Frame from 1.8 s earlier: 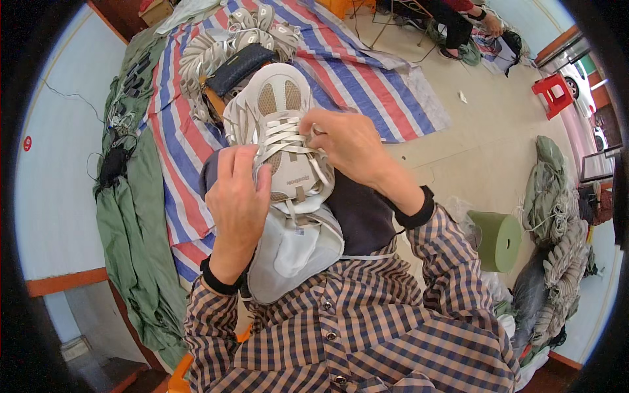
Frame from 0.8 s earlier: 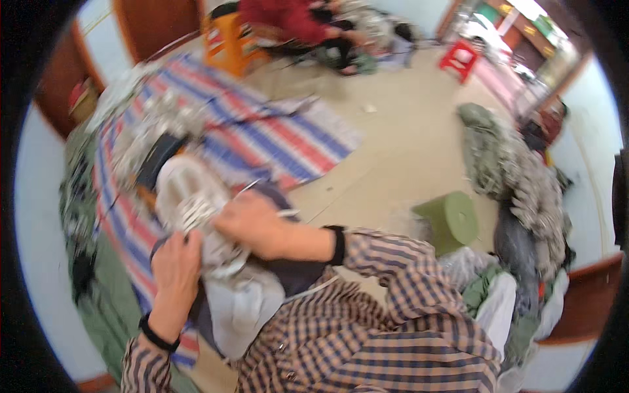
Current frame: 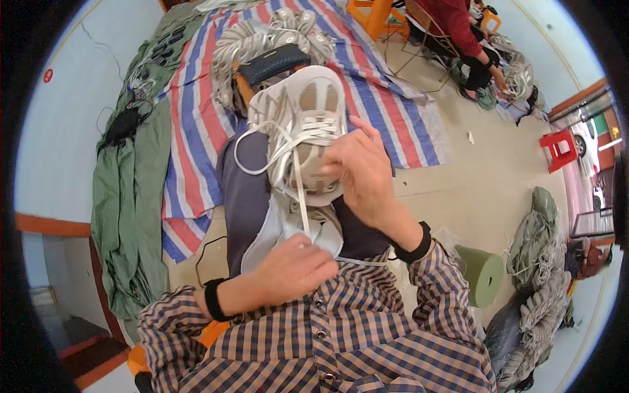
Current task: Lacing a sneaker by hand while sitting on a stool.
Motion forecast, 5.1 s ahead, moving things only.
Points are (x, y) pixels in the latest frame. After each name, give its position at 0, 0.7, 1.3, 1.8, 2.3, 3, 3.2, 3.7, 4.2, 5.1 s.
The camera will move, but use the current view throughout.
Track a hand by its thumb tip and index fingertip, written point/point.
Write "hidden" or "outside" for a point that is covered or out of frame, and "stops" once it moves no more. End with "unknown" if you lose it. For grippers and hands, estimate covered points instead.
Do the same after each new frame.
white and beige sneaker upper: (310, 167) (315, 169) (303, 165) (294, 171) (294, 169) (288, 157) (287, 154) (287, 178) (318, 170) (317, 169)
white shoelace: (313, 136) (314, 135) (301, 136) (297, 128) (300, 128) (294, 123) (302, 119) (288, 159) (323, 134) (323, 140)
left hand: (320, 276)/(324, 273) (303, 206)/(300, 202) (293, 205)/(295, 198) (286, 193)/(285, 190) (290, 199)/(289, 196) (290, 198)/(290, 194) (283, 198)/(283, 188) (272, 201)/(273, 194) (300, 155)/(301, 150) (303, 153)/(306, 140)
right hand: (328, 169)/(329, 163) (345, 162)/(342, 153) (321, 158)/(322, 156) (297, 167)/(303, 145) (304, 159)/(305, 146) (290, 164)/(301, 144) (283, 156)/(294, 141) (296, 128)/(296, 112) (380, 90)/(381, 82) (336, 185)/(335, 158)

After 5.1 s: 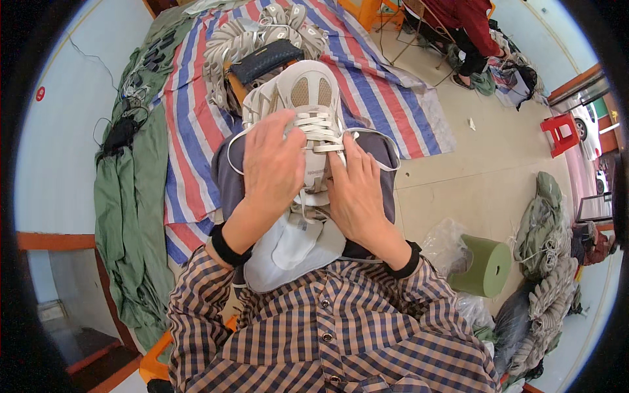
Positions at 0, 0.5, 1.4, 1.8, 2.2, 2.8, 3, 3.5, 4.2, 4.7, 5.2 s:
white and beige sneaker upper: (313, 167) (312, 165) (302, 171) (303, 169) (300, 167) (318, 170) (317, 167) stops
white shoelace: (318, 136) (314, 132) (304, 129) (303, 129) (302, 129) (322, 137) (316, 139) stops
left hand: (298, 151)/(300, 138) (298, 148)/(298, 144) (280, 155)/(279, 149) (287, 160)/(282, 151) (277, 173)/(277, 158) (304, 157)/(303, 149) (289, 178)/(288, 171) (254, 202)/(261, 200) (286, 151)/(280, 143) (291, 157)/(287, 141) (285, 159)/(283, 137)
right hand: (335, 182)/(332, 154) (325, 172)/(325, 153) (314, 156)/(322, 145) (312, 156)/(320, 149) (316, 159)/(325, 142) (341, 161)/(345, 154) (357, 155)/(357, 152) (428, 174)/(423, 173) (471, 188)/(467, 186) (523, 229)/(524, 229) (491, 235)/(490, 235)

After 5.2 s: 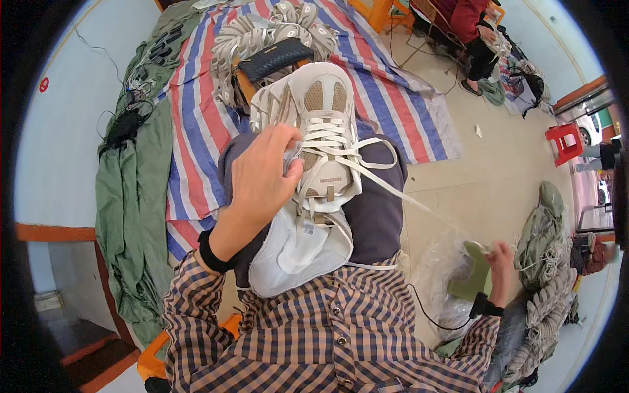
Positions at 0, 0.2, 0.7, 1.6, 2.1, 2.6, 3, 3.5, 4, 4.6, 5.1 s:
white shoelace: (326, 144) (328, 144) (337, 141) (337, 145) (333, 144) (326, 144) (325, 145) (326, 140) (327, 136) (335, 132) (327, 141)
left hand: (296, 163)/(295, 141) (305, 159)/(308, 150) (311, 155)/(310, 154) (320, 157)/(311, 150) (315, 172)/(314, 163) (216, 178)/(216, 171) (140, 206)/(142, 200) (291, 174)/(290, 156) (310, 169)/(311, 153) (333, 164)/(337, 153) (316, 170)/(308, 163)
right hand: (495, 245)/(493, 244) (448, 219)/(447, 212) (361, 204)/(375, 167) (386, 178)/(384, 190) (384, 172)/(382, 170) (381, 146)/(386, 139) (353, 157)/(361, 149) (350, 164)/(353, 157) (351, 164)/(347, 152) (356, 162)/(352, 161) (365, 151)/(357, 145)

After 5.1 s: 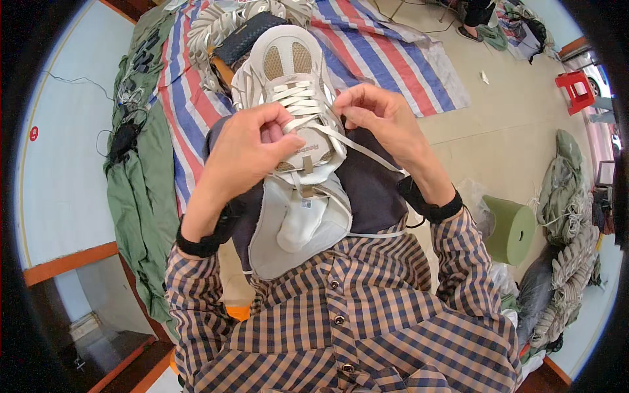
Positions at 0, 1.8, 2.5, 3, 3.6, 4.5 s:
white shoelace: (300, 107) (315, 106) (319, 113) (318, 105) stops
left hand: (293, 141)/(285, 135) (264, 138)/(263, 134) (225, 161)/(234, 163) (235, 173)/(241, 175) (235, 168)/(229, 143) (276, 128)/(268, 102)
right hand: (345, 110)/(336, 105) (326, 108)/(339, 117) (351, 124)/(355, 113) (381, 127)/(383, 121) (388, 136)/(376, 111) (345, 130)/(337, 85)

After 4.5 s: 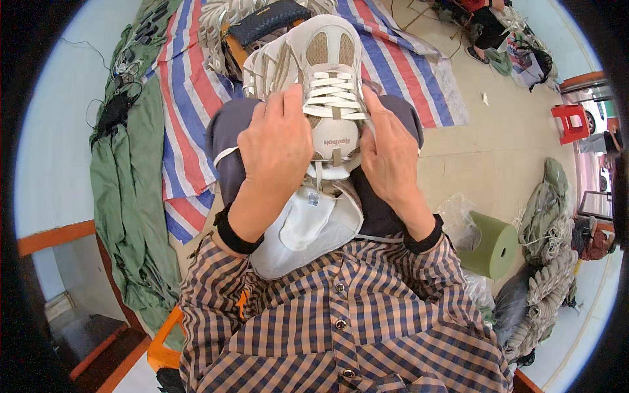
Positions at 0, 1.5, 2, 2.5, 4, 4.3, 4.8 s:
white and beige sneaker upper: (333, 134) (325, 140) (325, 140) (325, 140) (328, 121) (332, 121) (327, 130)
white shoelace: (332, 99) (332, 103) (305, 111) (305, 108) (301, 102) (305, 102) (311, 106)
left hand: (297, 118)/(294, 90) (189, 155)/(193, 154) (163, 224)/(157, 210) (174, 238)/(173, 228) (345, 162)/(348, 155) (334, 159)/(338, 148) (338, 173)/(339, 167)
right hand: (368, 132)/(371, 86) (474, 141)/(470, 118) (478, 192)/(479, 187) (458, 174)/(452, 172) (352, 130)/(352, 123) (354, 131)/(354, 126) (368, 124)/(364, 112)

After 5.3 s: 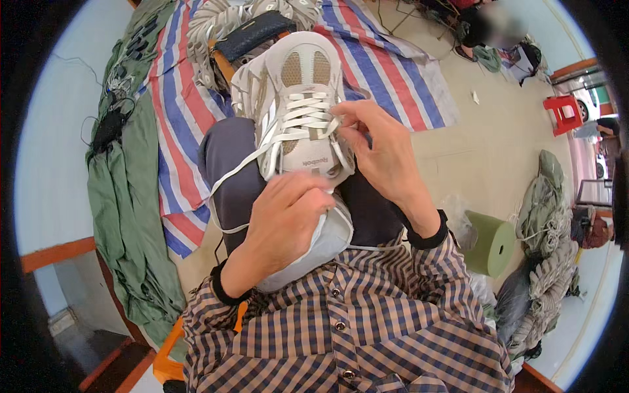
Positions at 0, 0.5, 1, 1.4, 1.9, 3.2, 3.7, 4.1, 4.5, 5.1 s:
white and beige sneaker upper: (310, 154) (302, 156) (294, 158) (304, 154) (307, 151) (301, 164) (303, 159) (305, 152) (313, 151) (302, 152)
white shoelace: (306, 120) (329, 114) (347, 112) (333, 118) (291, 118) (345, 117) (330, 107) (317, 100) (309, 94) (307, 100)
left hand: (314, 207)/(321, 202) (266, 183)/(277, 181) (263, 140)/(265, 136) (265, 145)/(269, 139) (262, 144)/(259, 140) (277, 139)/(272, 135) (286, 155)/(271, 131) (271, 148)/(282, 131) (271, 150)/(283, 132) (271, 144)/(263, 128)
right hand: (348, 129)/(343, 113) (354, 133)/(353, 110) (354, 148)/(363, 117) (353, 151)/(356, 132) (331, 150)/(337, 127) (361, 151)/(373, 146) (361, 139)/(368, 134) (353, 144)/(341, 130) (344, 140)/(339, 131) (308, 191)/(298, 168)

